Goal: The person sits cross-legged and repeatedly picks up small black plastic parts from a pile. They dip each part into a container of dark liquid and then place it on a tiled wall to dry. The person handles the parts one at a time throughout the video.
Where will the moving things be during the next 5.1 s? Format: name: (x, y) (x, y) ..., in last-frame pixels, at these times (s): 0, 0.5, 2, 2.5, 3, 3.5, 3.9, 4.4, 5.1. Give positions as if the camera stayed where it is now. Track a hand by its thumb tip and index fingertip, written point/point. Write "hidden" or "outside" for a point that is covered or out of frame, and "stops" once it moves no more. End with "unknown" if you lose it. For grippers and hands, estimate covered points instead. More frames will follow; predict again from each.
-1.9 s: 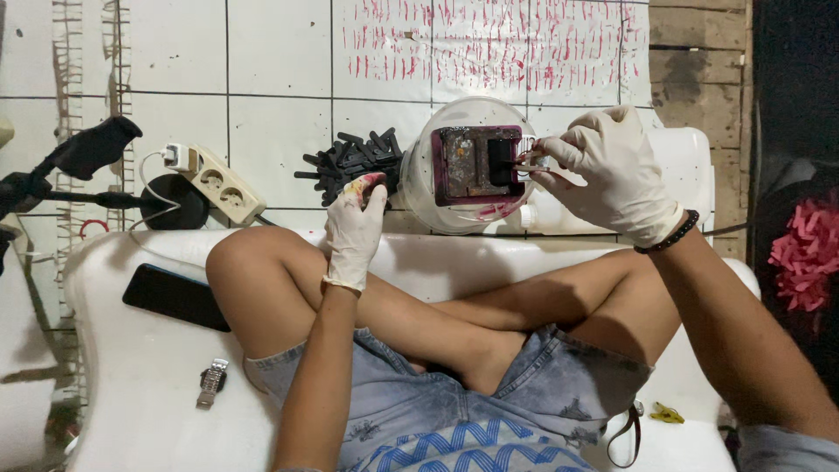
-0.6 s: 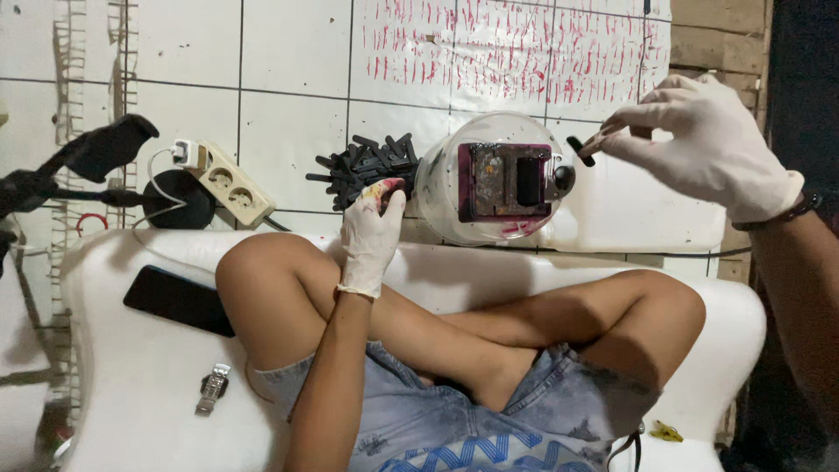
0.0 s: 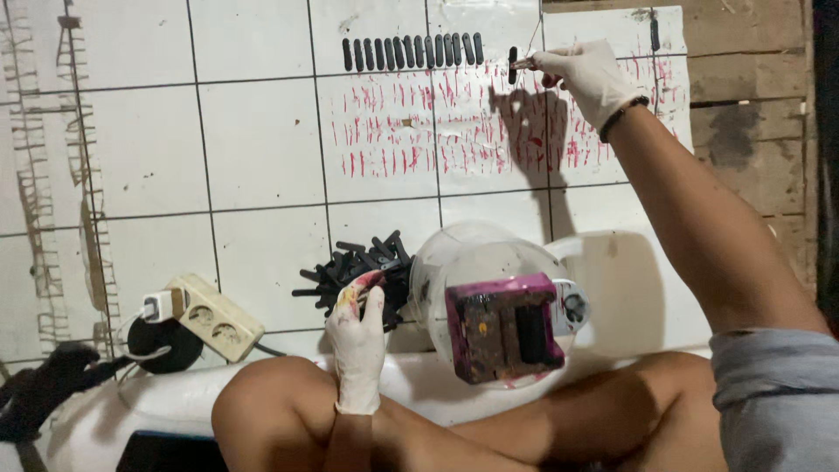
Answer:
white stained clothespin clip: (527, 64) (500, 38) (500, 38) (548, 84) (613, 350) (589, 360) (591, 368) (578, 464) outside
small black plastic strip: (513, 66) (489, 43) stops
small black plastic strip: hidden hidden hidden hidden hidden hidden hidden (393, 372) outside
left hand: (373, 289)/(376, 276) (372, 283)/(376, 270) (372, 280)/(380, 269) (370, 281)/(379, 270) (368, 289)/(368, 276) (375, 280)/(371, 272) (371, 271)/(370, 266) (413, 381)/(398, 349) outside
right hand: (531, 57)/(536, 70) (501, 24)/(516, 29) (501, 32)/(516, 32) (556, 86)/(557, 79) (615, 368)/(617, 329) (591, 373)/(592, 345) (597, 380)/(593, 352) (585, 470)/(582, 444) outside

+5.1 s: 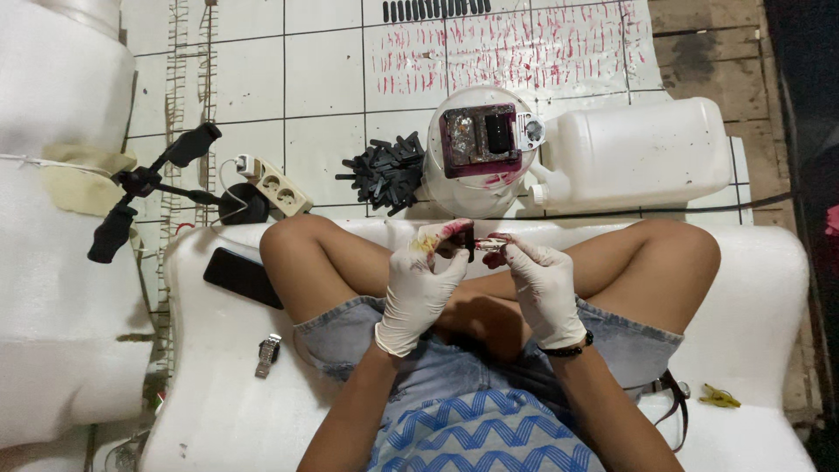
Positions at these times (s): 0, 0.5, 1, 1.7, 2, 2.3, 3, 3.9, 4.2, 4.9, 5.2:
white stained clothespin clip: (492, 244) (487, 248) (492, 244) (498, 239) (535, 142) (513, 131) (517, 124) (518, 125) (518, 126) (514, 138) (525, 118)
small black plastic strip: (471, 244) (468, 249) (474, 244) (477, 232) (517, 140) (496, 134) (498, 129) (502, 129) (501, 131) (501, 132) (510, 124)
left hand: (470, 247)/(464, 222) (467, 252)/(466, 227) (463, 245)/(456, 227) (486, 241)/(479, 223) (417, 171)/(423, 159) (394, 157)/(397, 148) (395, 158)/(395, 150) (391, 160)/(397, 153) stops
right hand: (496, 244)/(498, 231) (488, 246)/(490, 233) (494, 247)/(495, 233) (501, 245)/(508, 228) (535, 154)/(546, 127) (512, 140)/(518, 115) (520, 128)/(520, 110) (515, 113)/(540, 113) (519, 123)/(539, 110) (510, 120)/(533, 111) (527, 113)/(544, 102)

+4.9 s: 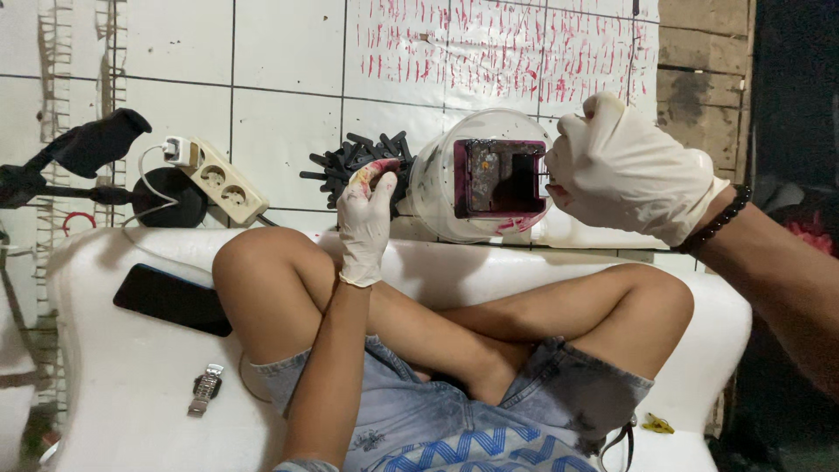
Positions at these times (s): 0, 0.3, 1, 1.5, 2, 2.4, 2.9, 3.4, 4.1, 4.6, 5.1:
white stained clothespin clip: (554, 187) (569, 166) (535, 298) (520, 304) (547, 337) (541, 354) (536, 350) (577, 203) (542, 172) (557, 172) (561, 174)
small black plastic strip: (539, 177) (550, 168) (530, 279) (519, 285) (520, 352) (514, 352) (512, 350) (553, 198) (521, 171) (535, 171) (540, 174)
left hand: (387, 175)/(394, 165) (385, 174)/(392, 164) (525, 302)/(516, 284) (507, 293)/(502, 284) (512, 349)/(510, 344) (513, 355)/(508, 351) (515, 356)/(511, 348) (404, 184)/(408, 170) (392, 170)/(392, 160) stops
right hand: (553, 166)/(582, 161) (574, 162)/(595, 152) (539, 302)/(528, 293) (526, 311)/(518, 311) (555, 348)/(568, 329) (547, 360)/(553, 343) (540, 360)/(546, 348) (569, 215)/(580, 192) (542, 180)/(553, 158) (558, 174)/(567, 159) (560, 175)/(583, 165)

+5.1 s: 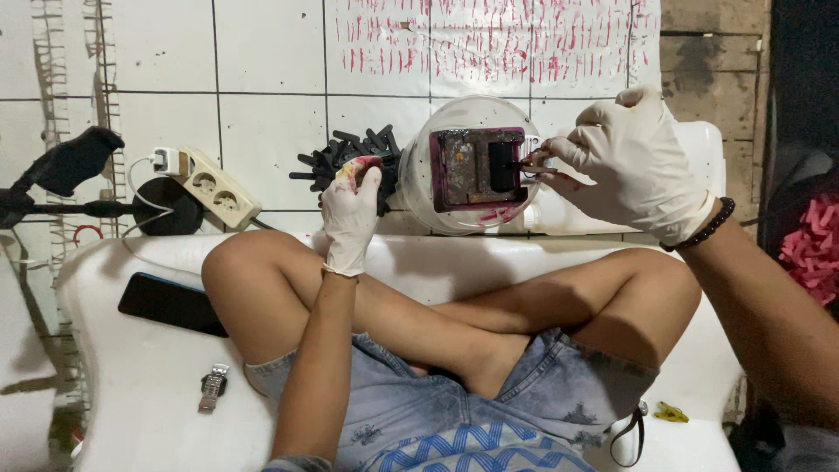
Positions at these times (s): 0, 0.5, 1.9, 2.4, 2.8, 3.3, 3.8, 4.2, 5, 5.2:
white stained clothespin clip: (537, 164) (536, 164) outside outside outside outside outside outside (602, 204) (608, 202)
small black plastic strip: (515, 165) (515, 164) outside outside outside outside outside stops
left hand: (373, 169)/(377, 162) (373, 169)/(376, 161) (368, 152)/(374, 149) (368, 147)/(374, 143) (369, 145)/(377, 142) (368, 142)/(376, 138) (370, 143)/(378, 139) (367, 141)/(376, 141) (357, 168)/(355, 163) (366, 164)/(361, 157)
right hand: (536, 165)/(560, 153) (539, 166)/(569, 150) outside outside outside outside outside outside (622, 207)/(608, 190) (625, 210)/(615, 192)

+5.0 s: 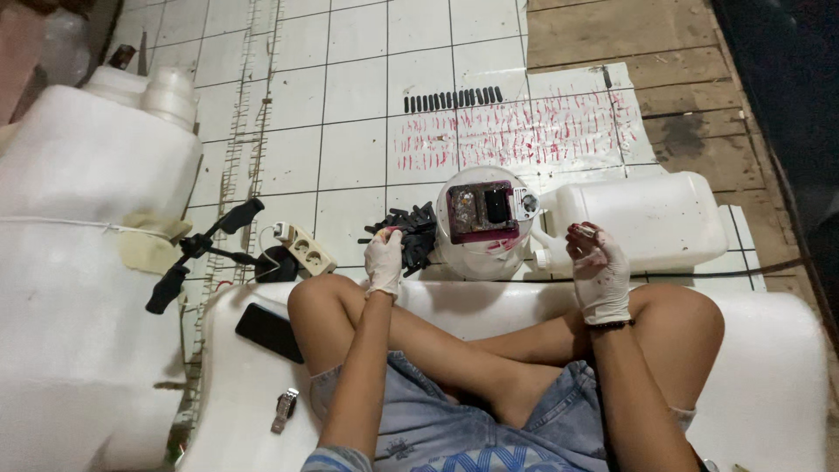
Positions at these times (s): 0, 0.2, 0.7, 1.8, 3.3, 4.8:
white stained clothespin clip: (583, 235) (588, 233) (585, 228) (579, 228) (507, 304) (539, 212)
small black plastic strip: hidden hidden hidden (411, 210) (491, 295) (519, 212)
left hand: (399, 231)/(399, 230) (405, 228)/(403, 224) (403, 224)/(408, 218) (413, 221)/(406, 195) (492, 310)/(486, 277) (415, 222)/(423, 211)
right hand: (598, 234)/(587, 224) (602, 236)/(595, 225) (600, 229)/(596, 225) (593, 226)/(587, 221) (515, 298)/(509, 294) (536, 222)/(542, 201)

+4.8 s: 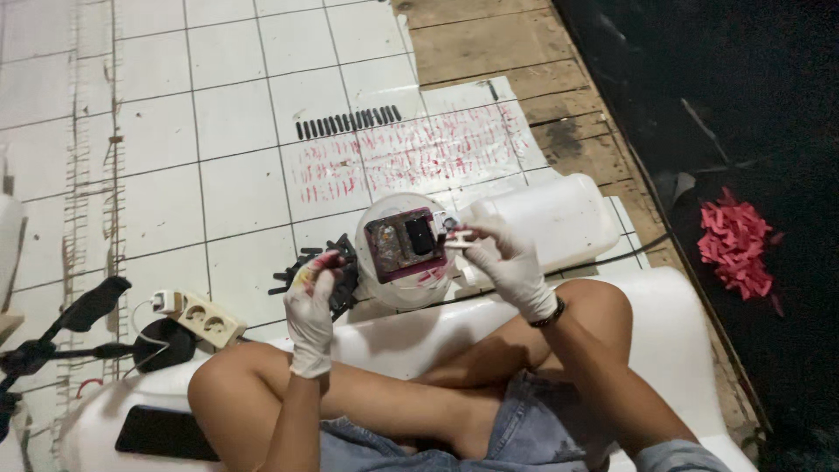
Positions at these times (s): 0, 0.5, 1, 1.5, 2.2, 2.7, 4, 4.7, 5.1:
white stained clothespin clip: (460, 239) (428, 229) (432, 227) (434, 228) (433, 228) (437, 224) (440, 343) (460, 364) (454, 365)
small black plastic strip: (440, 241) (411, 234) (415, 233) (420, 234) (419, 234) (423, 232) (423, 330) (427, 370) (426, 369)
left hand: (330, 268)/(337, 254) (303, 260)/(309, 250) (304, 259)/(311, 249) (306, 259)/(312, 250) (310, 252)/(313, 245) (309, 254)/(312, 245) (415, 341)/(410, 334) (421, 370)/(417, 372) (424, 370)/(418, 370)
right hand: (458, 249)/(461, 227) (430, 238)/(429, 219) (434, 236)/(435, 217) (439, 235)/(434, 219) (439, 230)/(442, 212) (438, 231)/(447, 205) (452, 358)/(436, 338) (467, 369)/(462, 349) (462, 367)/(456, 347)

